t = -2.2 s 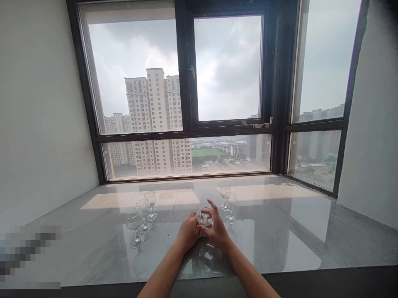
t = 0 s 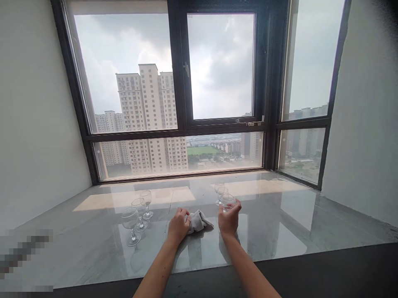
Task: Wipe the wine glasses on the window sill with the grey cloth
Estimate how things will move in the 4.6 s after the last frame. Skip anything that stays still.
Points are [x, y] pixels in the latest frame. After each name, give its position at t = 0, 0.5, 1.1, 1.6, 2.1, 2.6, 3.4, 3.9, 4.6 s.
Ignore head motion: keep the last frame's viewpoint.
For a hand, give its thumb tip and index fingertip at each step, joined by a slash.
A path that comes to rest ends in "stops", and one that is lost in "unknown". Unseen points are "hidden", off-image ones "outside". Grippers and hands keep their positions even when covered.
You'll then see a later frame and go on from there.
grey cloth: [199, 222] [199, 222] [199, 222] [198, 222] [199, 222] [198, 223] [191, 225] [189, 226] [198, 211]
clear wine glass: [131, 225] [131, 225] [131, 225] [131, 225] [131, 225] [131, 225] [131, 225] [131, 221] [172, 218]
left hand: [187, 217]/[189, 216] [188, 217]/[189, 217] [188, 217]/[189, 217] [187, 217]/[189, 218] [186, 216]/[189, 216] [185, 215]/[188, 216] [162, 222]/[159, 214] [138, 226]/[135, 226] [168, 223]/[170, 219]
right hand: [223, 204]/[236, 198] [223, 211]/[237, 202] [223, 211]/[237, 203] [227, 212]/[238, 204] [227, 207]/[243, 198] [225, 206]/[236, 196] [205, 216]/[203, 204] [199, 228]/[195, 207] [206, 216]/[207, 198]

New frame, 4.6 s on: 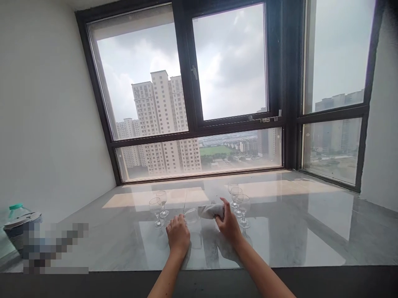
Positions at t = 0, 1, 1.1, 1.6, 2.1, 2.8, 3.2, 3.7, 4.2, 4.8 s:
grey cloth: [211, 211] [210, 218] [210, 217] [204, 229] [204, 227] [206, 232] stops
clear wine glass: [187, 217] [203, 221] [203, 219] [190, 213] [192, 220] [199, 195] [212, 190] [218, 192] [224, 194] [223, 195]
left hand: [182, 222]/[184, 218] [195, 226]/[199, 222] [195, 225]/[198, 224] [193, 221]/[195, 220] [192, 222]/[196, 220] [196, 225]/[184, 208] [197, 225]/[189, 215] [197, 225]/[191, 219] stops
right hand: [219, 216]/[220, 199] [214, 218]/[214, 203] [215, 215]/[216, 202] [212, 230]/[207, 208] [206, 230]/[205, 208] [196, 198]/[205, 181] [213, 194]/[214, 178] [216, 195]/[217, 180] [219, 193]/[219, 181] [215, 190]/[215, 182]

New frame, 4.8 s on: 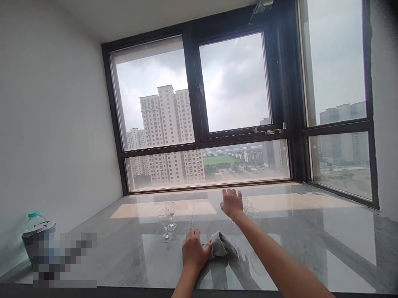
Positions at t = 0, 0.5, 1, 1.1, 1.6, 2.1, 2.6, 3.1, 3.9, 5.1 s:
grey cloth: [221, 246] [214, 249] [205, 254] [206, 250] [214, 241] [216, 236] [223, 231] [226, 227] [222, 232] [219, 230]
clear wine glass: [165, 223] [165, 223] [165, 223] [165, 223] [165, 223] [170, 214] [194, 225] [206, 230] [212, 232] [210, 232]
right hand: [224, 202]/[224, 194] [194, 251]/[190, 241] [202, 233]/[199, 220] [210, 243]/[208, 222] [223, 242]/[219, 223] [225, 239]/[222, 220] [229, 231]/[232, 216] [229, 227]/[235, 216] [221, 231]/[225, 220] [222, 236]/[226, 216]

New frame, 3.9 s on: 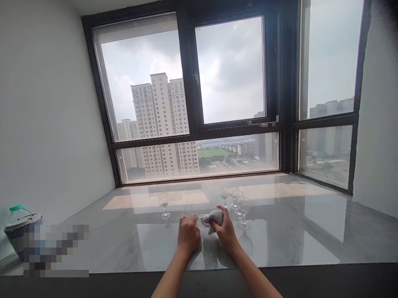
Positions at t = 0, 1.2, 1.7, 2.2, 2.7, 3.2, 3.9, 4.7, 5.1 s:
grey cloth: [213, 219] [211, 218] [210, 221] [207, 224] [203, 233] [204, 237] [208, 236] stops
clear wine glass: [204, 219] [202, 220] [202, 222] [179, 207] [190, 215] [198, 219] [225, 201] stops
left hand: [194, 227]/[199, 221] [194, 228]/[197, 222] [196, 230]/[200, 225] [185, 214]/[185, 215] [191, 218]/[191, 216] [196, 222]/[195, 221] [196, 223]/[193, 218] [195, 224]/[193, 222] [195, 224]/[193, 222]
right hand: [213, 219]/[216, 208] [213, 223]/[218, 204] [214, 223]/[216, 206] [213, 225]/[214, 207] [206, 233]/[205, 212] [203, 228]/[212, 205] [213, 195]/[217, 184] [221, 197]/[222, 186] [215, 195]/[213, 185]

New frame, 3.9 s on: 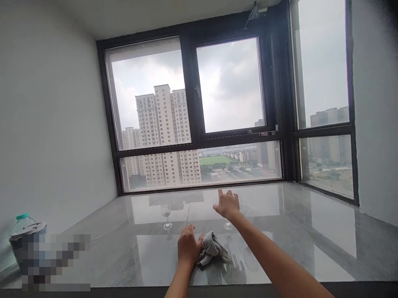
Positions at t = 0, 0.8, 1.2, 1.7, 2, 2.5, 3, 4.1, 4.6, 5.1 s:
grey cloth: [211, 249] [211, 249] [211, 249] [200, 253] [199, 250] [209, 231] [214, 229] [217, 235] [219, 230] [208, 244]
clear wine glass: [166, 215] [166, 215] [166, 215] [166, 215] [166, 216] [191, 215] [207, 229] [205, 231] [209, 230] [187, 219]
left hand: [199, 235]/[195, 230] [198, 236]/[195, 234] [198, 235]/[196, 234] [174, 230]/[173, 225] [170, 220]/[163, 215] [196, 218]/[197, 222] [201, 230]/[203, 228] [195, 234]/[197, 224] [200, 233]/[204, 226] [193, 223]/[194, 227]
right hand: [216, 205]/[219, 194] [223, 207]/[224, 196] [217, 205]/[215, 194] [206, 248]/[204, 228] [210, 246]/[204, 227] [216, 231]/[216, 219] [215, 226]/[219, 217] [220, 233]/[218, 222] [223, 227]/[226, 218] [212, 237]/[212, 224]

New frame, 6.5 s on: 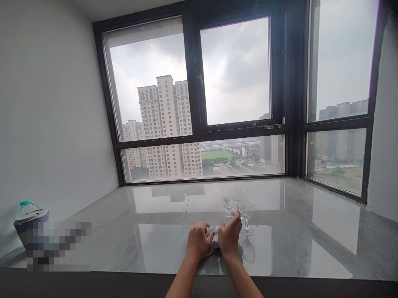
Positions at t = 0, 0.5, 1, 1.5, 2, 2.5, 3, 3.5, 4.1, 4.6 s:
grey cloth: [213, 238] [214, 238] [212, 251] [258, 250] [274, 234] [287, 221] stops
clear wine glass: [229, 206] [229, 206] [229, 206] [229, 206] [229, 206] [229, 206] [229, 206] [229, 206] [229, 206] [221, 206]
clear wine glass: [229, 220] [231, 220] [230, 221] [229, 223] [229, 223] [229, 223] [224, 221] [171, 202] stops
left hand: [210, 233]/[210, 229] [210, 233]/[209, 231] [209, 231]/[208, 241] [204, 224]/[205, 235] [210, 233]/[210, 240] [226, 241]/[227, 231] [232, 239]/[232, 231] [178, 215]/[177, 212] [219, 227]/[214, 221] [225, 227]/[223, 219]
right hand: [225, 219]/[237, 208] [228, 221]/[240, 210] [218, 234]/[216, 222] [274, 254]/[262, 229] unknown

